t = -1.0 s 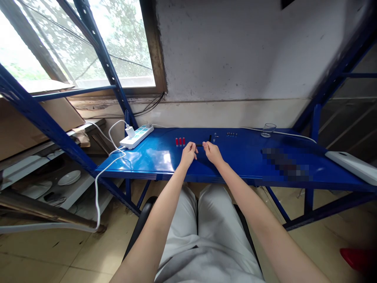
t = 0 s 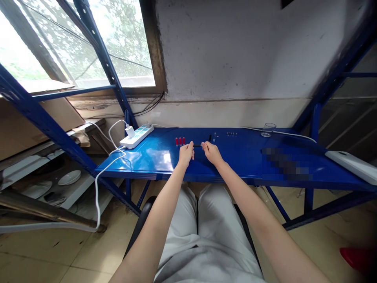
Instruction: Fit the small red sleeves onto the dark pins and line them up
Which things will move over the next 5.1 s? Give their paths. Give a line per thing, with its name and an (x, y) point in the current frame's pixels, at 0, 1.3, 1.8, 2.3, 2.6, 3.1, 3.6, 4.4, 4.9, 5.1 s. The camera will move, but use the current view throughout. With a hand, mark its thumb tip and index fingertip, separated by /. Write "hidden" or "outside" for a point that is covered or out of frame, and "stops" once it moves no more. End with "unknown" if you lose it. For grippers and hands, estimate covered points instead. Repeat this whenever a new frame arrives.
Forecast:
black sleeve: (197, 146) (192, 143) (201, 147) (206, 147) (211, 140) stops
small clear tip: hidden (198, 143) (199, 143) (203, 145) hidden hidden hidden (213, 140) stops
right hand: (203, 144)/(204, 151) (202, 146)/(200, 145) (199, 148)/(197, 148) (202, 148)/(203, 149) (212, 142)/(213, 145) (210, 142)/(212, 144) (211, 143)/(212, 143) (212, 142)/(214, 146) (218, 143)/(217, 143) (216, 142)/(215, 142)

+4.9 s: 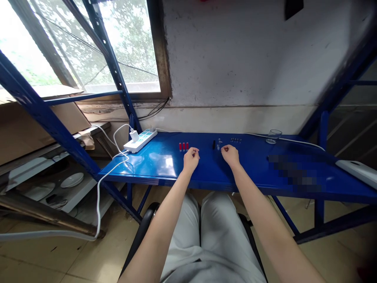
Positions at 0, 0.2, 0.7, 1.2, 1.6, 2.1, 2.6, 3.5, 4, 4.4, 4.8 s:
red sleeve: (187, 145) (187, 145) (187, 145) (187, 145) (188, 146) (191, 144) (203, 147) (207, 152) (207, 152) (205, 151) (201, 149)
small clear tip: (187, 150) (187, 150) (187, 150) (187, 150) (188, 150) (192, 148) (206, 146) hidden hidden (210, 150) (210, 149)
left hand: (197, 153)/(200, 152) (199, 153)/(202, 153) (189, 142)/(189, 137) (187, 145)/(187, 143) (188, 146)/(188, 144) (191, 142)/(191, 143) (201, 144)/(200, 145) (206, 152)/(205, 151) (205, 151)/(204, 151) (203, 150)/(203, 150) (198, 147)/(198, 150)
right hand: (223, 149)/(222, 149) (221, 148)/(219, 148) (218, 149)/(217, 150) (217, 150)/(216, 151) (217, 150)/(216, 151) (217, 150)/(216, 151) (215, 149)/(214, 151) (211, 151)/(211, 156) (211, 151)/(212, 156) (213, 150)/(212, 155) (215, 149)/(214, 155)

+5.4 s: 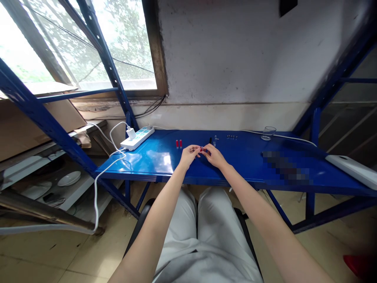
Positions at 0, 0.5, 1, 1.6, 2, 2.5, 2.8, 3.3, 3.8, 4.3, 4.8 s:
red sleeve: (203, 149) (205, 151) (213, 147) (212, 146) stops
small clear tip: (201, 147) hidden hidden hidden hidden (215, 146) (214, 146) (215, 145) hidden hidden hidden
left hand: (201, 148)/(200, 148) (199, 149)/(200, 150) (196, 147)/(197, 148) (197, 147)/(197, 149) (197, 148)/(197, 149) (197, 148)/(197, 149) (198, 148)/(198, 150) (198, 150)/(200, 152) (190, 137)/(191, 137) (182, 141)/(182, 140) (185, 138)/(185, 140)
right hand: (202, 152)/(202, 152) (204, 152)/(203, 152) (211, 149)/(212, 151) (210, 148)/(212, 150) (212, 148)/(213, 149) (215, 148)/(216, 151) (214, 148)/(215, 150) (215, 149)/(217, 148) (218, 144)/(216, 147) (215, 145)/(214, 149) (214, 145)/(214, 149)

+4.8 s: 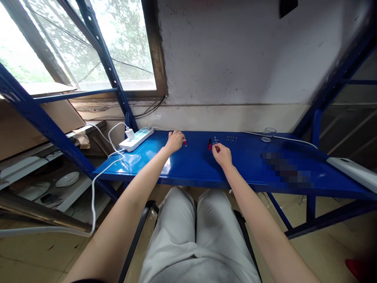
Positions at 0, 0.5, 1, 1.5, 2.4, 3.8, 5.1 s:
red sleeve: (185, 144) (196, 147) (199, 150) (198, 149) (201, 152) (211, 150) (210, 150)
small clear tip: (186, 146) (201, 147) (203, 150) (203, 150) hidden hidden (215, 150)
left hand: (184, 139)/(185, 141) (194, 146)/(195, 145) (197, 150)/(197, 148) (195, 149)/(196, 147) (199, 150)/(199, 151) (194, 150)/(194, 150) (195, 150)/(194, 150)
right hand: (213, 147)/(213, 151) (206, 148)/(206, 148) (204, 149)/(204, 154) (204, 150)/(204, 151) (201, 154)/(198, 152) (211, 152)/(213, 155) (214, 151)/(215, 155)

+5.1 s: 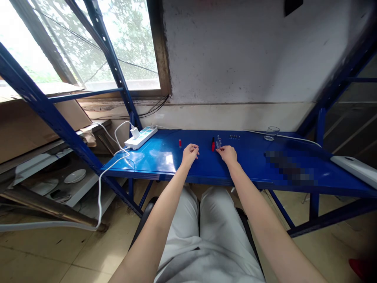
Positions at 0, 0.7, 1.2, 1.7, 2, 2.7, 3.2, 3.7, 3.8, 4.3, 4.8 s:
red sleeve: (180, 142) (180, 142) (181, 143) (191, 144) (197, 146) (198, 148) (196, 147) (198, 147) (198, 147) (194, 145) (210, 149)
small clear tip: (180, 147) (180, 147) (188, 146) (195, 144) (202, 147) (202, 147) (201, 147) (203, 146) (203, 146) (205, 144) (219, 150)
left hand: (199, 148)/(198, 148) (176, 135)/(175, 129) (180, 143)/(182, 141) (187, 141)/(190, 142) (194, 146)/(196, 145) (196, 147)/(198, 146) (194, 145)/(195, 145) (198, 148)/(198, 146) (198, 148)/(198, 146) (193, 143)/(192, 143) (214, 150)/(213, 150)
right hand: (217, 149)/(219, 153) (221, 144)/(223, 147) (223, 144)/(222, 146) (212, 146)/(210, 148) (204, 150)/(203, 147) (204, 150)/(203, 150) (204, 151)/(202, 146) (204, 151)/(202, 149) (203, 152)/(202, 150) (208, 149)/(207, 148) (218, 152)/(219, 153)

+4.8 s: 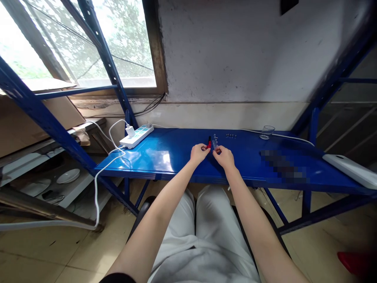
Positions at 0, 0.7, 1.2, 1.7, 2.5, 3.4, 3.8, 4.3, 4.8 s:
red sleeve: (206, 149) (208, 151) (196, 146) (184, 141) (185, 143) (186, 145) (182, 144) (179, 142) (180, 142)
small clear tip: (215, 149) (215, 151) (216, 151) (204, 140) (189, 146) hidden hidden hidden hidden
left hand: (211, 149)/(209, 149) (212, 152)/(209, 151) (210, 150)/(213, 149) (182, 141)/(181, 141) (181, 143)/(182, 141) (186, 144)/(183, 139) (186, 144)/(185, 147) (181, 145)/(180, 147) (182, 147)/(179, 148)
right hand: (214, 151)/(215, 152) (215, 152)/(216, 153) (216, 152)/(216, 153) (204, 144)/(204, 145) (193, 148)/(192, 148) (188, 147)/(189, 149) (188, 148)/(188, 148) (193, 145)/(190, 144) (213, 133)/(211, 131)

